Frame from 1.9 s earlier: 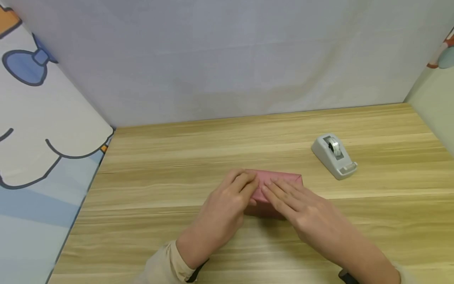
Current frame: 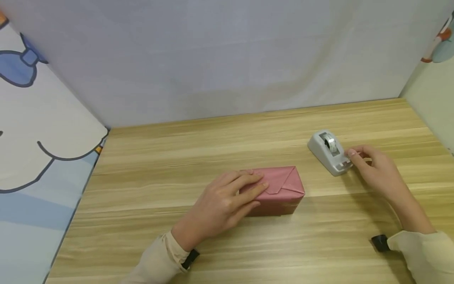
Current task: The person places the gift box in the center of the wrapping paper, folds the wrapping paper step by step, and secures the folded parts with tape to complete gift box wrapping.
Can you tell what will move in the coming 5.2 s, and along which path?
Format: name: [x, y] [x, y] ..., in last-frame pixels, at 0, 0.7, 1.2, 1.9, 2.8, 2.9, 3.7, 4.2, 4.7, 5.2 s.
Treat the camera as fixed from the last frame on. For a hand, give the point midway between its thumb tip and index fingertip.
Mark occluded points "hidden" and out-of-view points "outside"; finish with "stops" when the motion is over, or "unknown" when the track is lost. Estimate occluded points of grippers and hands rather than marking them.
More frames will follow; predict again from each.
piece of clear tape: hidden hidden hidden [348, 164] [340, 170] [339, 170] [272, 194] [269, 193] [267, 195] [266, 197]
right hand: [337, 152] [333, 155] [334, 155] [337, 173] unknown

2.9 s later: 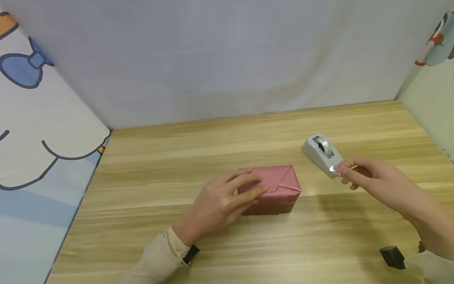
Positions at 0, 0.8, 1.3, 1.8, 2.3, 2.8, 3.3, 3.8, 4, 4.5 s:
gift box wrapped in pink paper: [269, 188] [267, 188] [267, 188] [267, 188] [266, 189] [267, 188] [268, 189] [264, 180] [260, 177] [255, 176]
piece of clear tape: [335, 170] [270, 192] [266, 191] [265, 193] [264, 195] [271, 194] [268, 193] hidden hidden hidden
left hand: [258, 192] [254, 191] [253, 192] [253, 194] [254, 196] [254, 194] [244, 181] [235, 177] [231, 176] [229, 178]
right hand: [328, 170] [264, 187] [261, 188] [266, 190] [270, 186] [283, 184] [278, 170] [273, 172] [269, 174] [265, 182]

